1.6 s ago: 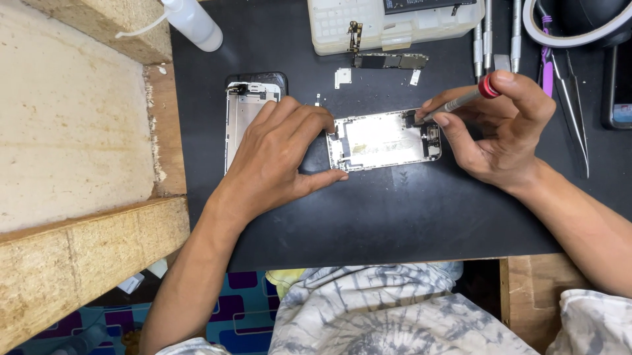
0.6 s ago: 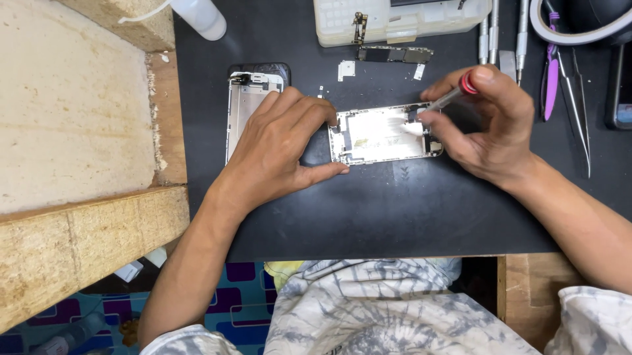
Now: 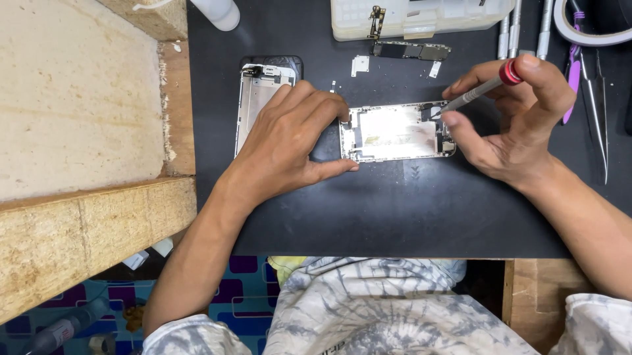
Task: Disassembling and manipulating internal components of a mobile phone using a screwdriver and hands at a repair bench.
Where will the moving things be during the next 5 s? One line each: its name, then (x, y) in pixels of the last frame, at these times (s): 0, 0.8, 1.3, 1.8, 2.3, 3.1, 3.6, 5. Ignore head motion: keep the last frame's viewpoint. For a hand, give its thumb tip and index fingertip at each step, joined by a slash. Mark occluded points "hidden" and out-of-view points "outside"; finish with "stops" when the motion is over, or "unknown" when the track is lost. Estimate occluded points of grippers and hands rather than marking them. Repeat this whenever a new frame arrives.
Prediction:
silver precision screwdriver with red cap: (475, 93) (476, 96) (491, 84) (484, 80) (519, 69) (479, 84) (466, 93) (467, 88)
right hand: (456, 101)/(519, 67) (452, 105)/(523, 65) (456, 102)/(545, 49) (463, 87)/(527, 61) (483, 78)/(593, 45) (452, 97)/(525, 61) (444, 105)/(509, 72) (433, 104)/(510, 58)

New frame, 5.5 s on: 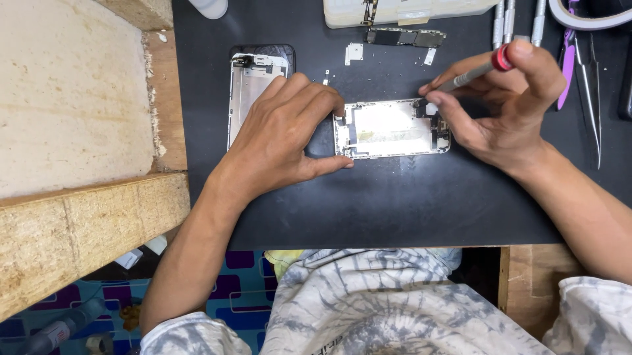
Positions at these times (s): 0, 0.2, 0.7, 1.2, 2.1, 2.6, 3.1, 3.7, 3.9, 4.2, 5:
silver precision screwdriver with red cap: (466, 77) (484, 63) (476, 66) (479, 62) (496, 55) (493, 59) (481, 63) (483, 56) (482, 58) (487, 56) (463, 80)
right hand: (434, 93)/(516, 42) (450, 81)/(542, 30) (446, 83)/(531, 32) (447, 80)/(534, 25) (462, 71)/(558, 29) (455, 76)/(548, 31) (452, 82)/(535, 31) (450, 78)/(531, 24) (450, 80)/(529, 25) (453, 72)/(547, 20) (439, 93)/(507, 50)

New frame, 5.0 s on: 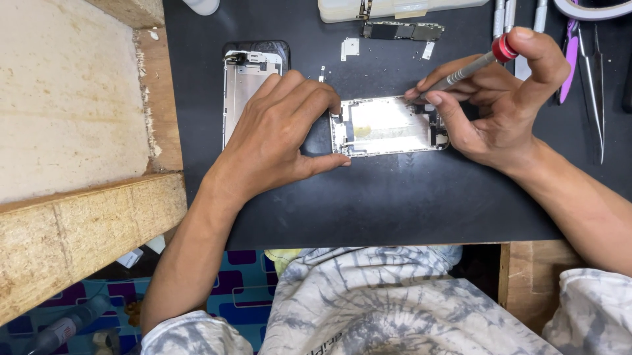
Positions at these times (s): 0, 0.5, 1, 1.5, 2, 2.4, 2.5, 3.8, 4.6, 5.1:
silver precision screwdriver with red cap: (460, 75) (465, 74) (520, 27) (489, 47) (518, 39) (503, 79) (505, 82) (493, 94) (493, 93) (525, 62)
right hand: (436, 89)/(506, 44) (436, 89)/(518, 40) (488, 31)/outside (463, 54)/(528, 30) (490, 47)/(589, 10) (470, 90)/(560, 51) (476, 88)/(560, 55) (487, 107)/(536, 84) (473, 105)/(535, 75) (486, 75)/(590, 20)

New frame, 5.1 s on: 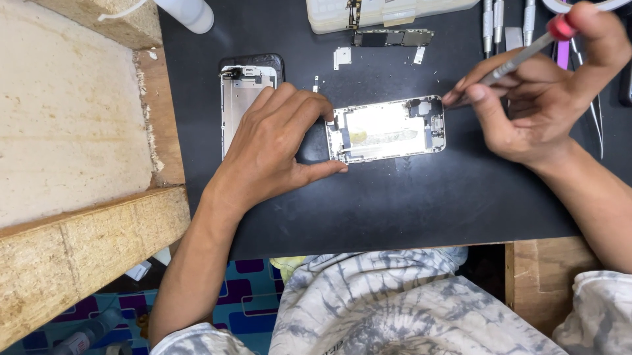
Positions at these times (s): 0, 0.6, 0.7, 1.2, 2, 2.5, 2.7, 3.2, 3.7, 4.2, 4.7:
silver precision screwdriver with red cap: (508, 66) (478, 73) (479, 77) (527, 40) (492, 68) (515, 52) (517, 50) (486, 70) (521, 45) (483, 107) (465, 113)
right hand: (473, 79)/(563, 26) (469, 73)/(513, 62) (469, 76)/(513, 65) (503, 44)/(591, 11) (459, 71)/(532, 49) (490, 49)/(569, 22) (487, 48)/(568, 26) (481, 70)/(522, 52) (507, 58)/(561, 9) (456, 112)/(523, 89) (453, 120)/(506, 98)

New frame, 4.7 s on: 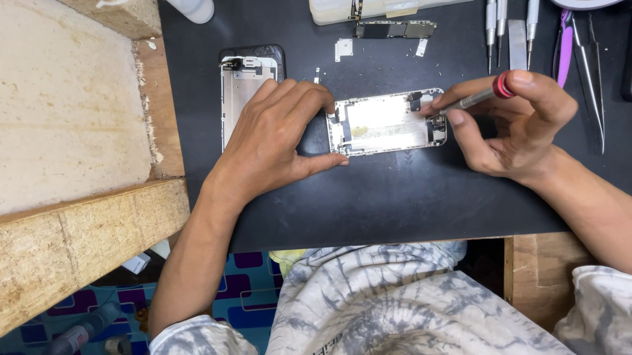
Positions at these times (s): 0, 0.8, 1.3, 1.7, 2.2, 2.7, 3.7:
silver precision screwdriver with red cap: (468, 102) (474, 103) (476, 95) (474, 95) (508, 64) (492, 62) (498, 67)
right hand: (456, 110)/(511, 85) (451, 114)/(515, 86) (449, 106)/(518, 77) (444, 111)/(519, 77) (473, 76)/(587, 20) (473, 66)/(535, 42) (473, 77)/(551, 44)

